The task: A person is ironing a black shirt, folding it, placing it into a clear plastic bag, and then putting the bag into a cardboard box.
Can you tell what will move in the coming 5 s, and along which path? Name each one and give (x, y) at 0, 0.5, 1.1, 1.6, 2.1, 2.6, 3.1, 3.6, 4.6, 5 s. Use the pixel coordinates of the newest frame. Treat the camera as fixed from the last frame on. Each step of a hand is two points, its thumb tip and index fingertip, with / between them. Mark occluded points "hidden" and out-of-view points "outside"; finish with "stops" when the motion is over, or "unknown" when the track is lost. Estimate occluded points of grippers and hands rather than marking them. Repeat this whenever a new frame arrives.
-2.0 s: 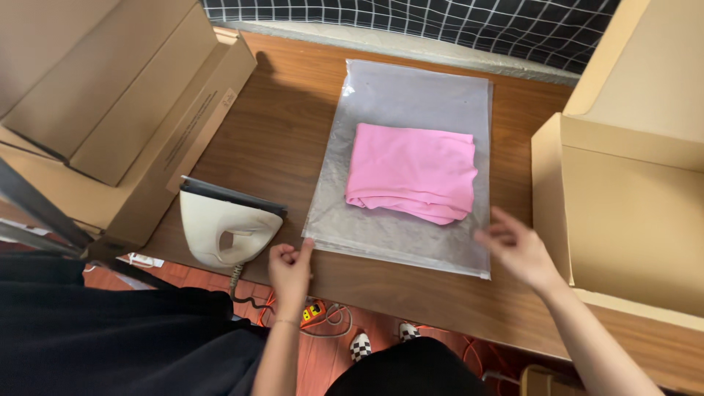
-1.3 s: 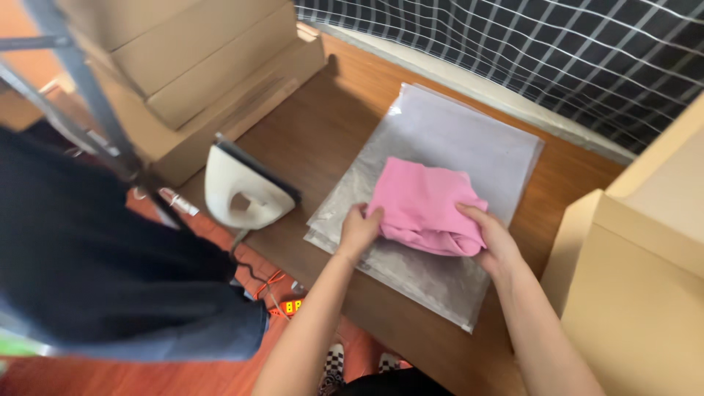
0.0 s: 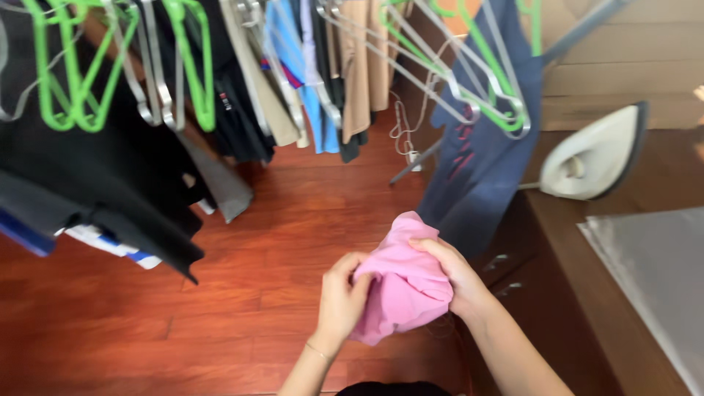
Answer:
pink top with white lace trim: (401, 279) (292, 277) (249, 242) (270, 236) (322, 249) (349, 229) (388, 233) (321, 261) (341, 254) (320, 275)
green plastic hanger: (460, 61) (460, 61) (460, 61) (460, 61) (460, 61) (460, 61) (460, 61) (460, 61) (466, 19) (473, 192)
left hand: (367, 273)/(374, 275) (276, 232)/(293, 237) (171, 194)/(209, 179) (219, 181)/(222, 166) (304, 283)/(299, 277) (312, 297)/(318, 284) (258, 286)/(263, 261) (300, 188)/(301, 179) (302, 196)/(309, 175) (293, 217)/(304, 197)
right hand: (409, 244)/(401, 244) (341, 239)/(335, 236) (321, 265)/(322, 233) (282, 245)/(295, 251) (290, 187)/(297, 204) (359, 165)/(344, 181) (433, 175)/(428, 187) (517, 68)/(508, 72) (514, 69)/(522, 68) (510, 236)/(512, 235)

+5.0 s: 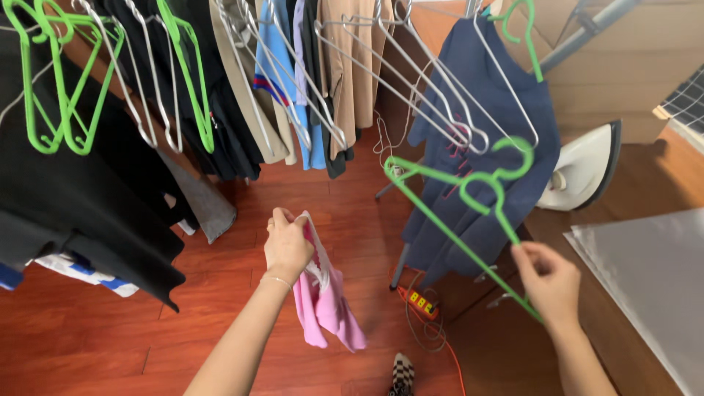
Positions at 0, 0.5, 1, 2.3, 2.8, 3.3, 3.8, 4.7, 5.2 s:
pink top with white lace trim: (324, 299) (296, 307) (287, 300) (259, 344) (287, 323) (328, 308) (423, 306) (490, 295) (470, 183)
green plastic hanger: (475, 211) (376, 264) (359, 255) (265, 259) (298, 266) (346, 246) (443, 246) (528, 204) (491, 59)
bunch of silver metal hangers: (435, 77) (435, 77) (435, 77) (435, 77) (435, 77) (435, 77) (435, 77) (427, 81) (399, 96)
left hand: (294, 241)/(305, 220) (308, 251)/(315, 234) (271, 233)/(250, 224) (143, 324)/(128, 325) (199, 317)/(184, 315) (249, 278)/(240, 274) (415, 192)/(416, 196) (469, 129)/(480, 127) (406, 153)/(407, 146)
right hand: (512, 252)/(513, 251) (429, 294)/(428, 290) (417, 276)/(410, 271) (365, 303)/(361, 288) (375, 282)/(374, 272) (415, 245)/(412, 237) (484, 297)/(487, 308) (546, 263)/(542, 275) (505, 111)/(505, 121)

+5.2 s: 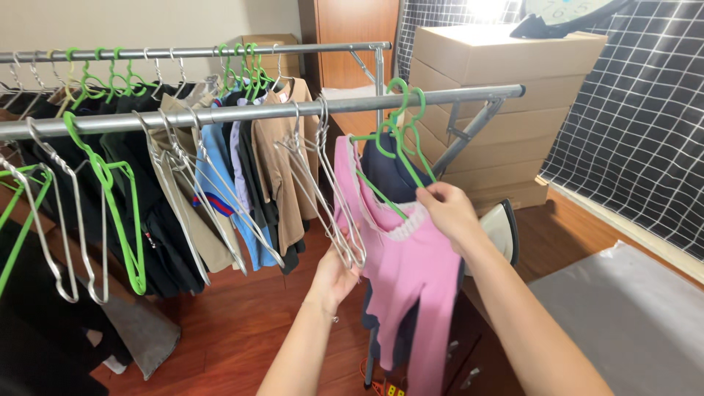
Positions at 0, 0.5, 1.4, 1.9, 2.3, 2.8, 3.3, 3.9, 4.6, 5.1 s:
pink top with white lace trim: (401, 259) (377, 254) (396, 260) hidden hidden hidden hidden hidden hidden hidden
green plastic hanger: (388, 163) (369, 163) hidden hidden hidden hidden hidden hidden hidden hidden
left hand: (344, 239)/(344, 232) (333, 240)/(338, 233) (600, 342)/(605, 349) outside outside outside outside outside outside outside
right hand: (414, 196)/(417, 202) (386, 195)/(391, 195) outside unknown

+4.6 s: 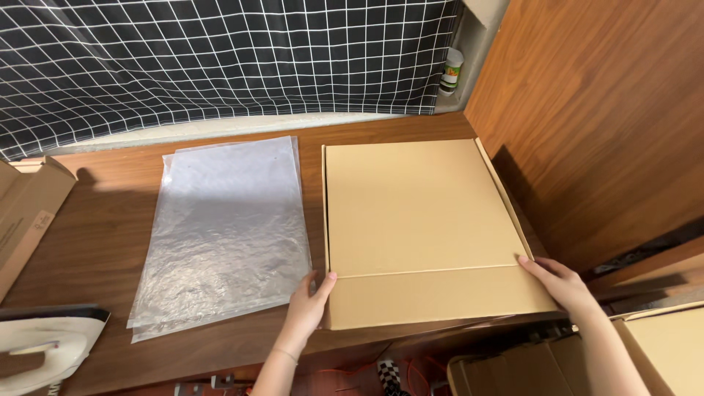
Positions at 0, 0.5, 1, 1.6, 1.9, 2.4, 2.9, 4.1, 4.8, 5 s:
brown cardboard mailer box: (424, 231) (438, 198) (455, 148) (439, 146) (437, 151) (442, 241) (418, 287) hidden outside outside
left hand: (330, 275)/(315, 272) (306, 230)/(317, 215) (309, 166)/(301, 134) (296, 131)/(310, 113) (307, 141)/(300, 112) (288, 211)/(305, 200) (313, 291)/(315, 265) outside outside (698, 381)/(640, 310)
right hand: (518, 259)/(529, 262) (594, 204)/(534, 202) (648, 121)/(584, 104) (609, 90)/(558, 87) (587, 123)/(570, 93) (616, 213)/(553, 207) (519, 319)/(497, 325) unknown

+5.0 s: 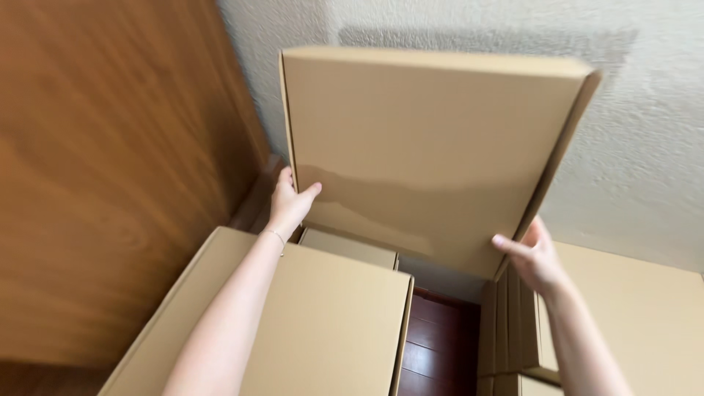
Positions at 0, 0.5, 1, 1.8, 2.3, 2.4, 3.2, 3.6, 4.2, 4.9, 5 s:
brown cardboard mailer box: (424, 160) (384, 237) (358, 257) (331, 259) hidden hidden hidden hidden hidden hidden hidden
brown cardboard mailer box: (286, 324) (286, 324) (286, 324) (286, 324) (343, 342) (343, 323) (408, 215) (402, 309) (223, 364) (136, 269) (130, 260)
left hand: (319, 187)/(289, 171) (310, 203)/(296, 193) (306, 214)/(283, 203) (245, 242)/(240, 220) (187, 340)/(184, 324) (175, 346)/(163, 334) (282, 228)/(284, 229) (247, 363)/(251, 349) outside (105, 389)/(102, 383) (108, 380)/(103, 375)
right hand: (489, 244)/(505, 204) (436, 309)/(448, 281) (396, 298)/(400, 290) (412, 256)/(405, 251) (425, 275)/(424, 254) (424, 277)/(425, 256) (495, 251)/(489, 240) (495, 293)/(485, 275) (336, 283)/(336, 264) (259, 214)/(263, 202) (251, 207)/(255, 196)

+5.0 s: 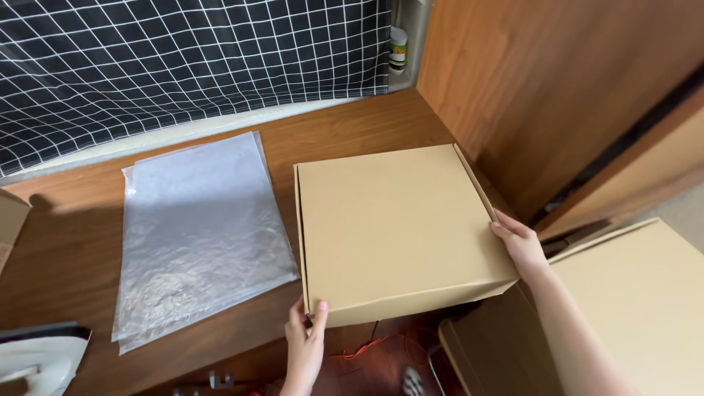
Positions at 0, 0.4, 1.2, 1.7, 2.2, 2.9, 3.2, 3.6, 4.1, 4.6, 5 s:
brown cardboard mailer box: (398, 231) (387, 188) (389, 159) (381, 97) (361, 78) stops
white garment in clear zip bag: hidden hidden hidden (379, 187) (379, 187) (384, 176) (398, 140) (357, 112) (206, 204) (190, 181) (184, 194)
left hand: (318, 306)/(308, 295) (327, 263)/(311, 261) (326, 221)/(333, 249) outside/(278, 0) (302, 125)/(308, 123) (353, 208)/(333, 188) (351, 179)/(331, 180) (297, 171)/(321, 174) (137, 214)/(140, 219) (123, 192)/(124, 191) (96, 257)/(97, 259)
right hand: (489, 226)/(491, 214) (468, 176)/(467, 167) (466, 151)/(460, 160) (466, 177)/(459, 176) (470, 162)/(467, 152) (410, 156)/(422, 159) (406, 121)/(404, 116) (383, 67)/(365, 27) (254, 186)/(258, 184) (255, 181)/(263, 170) (281, 231)/(280, 225)

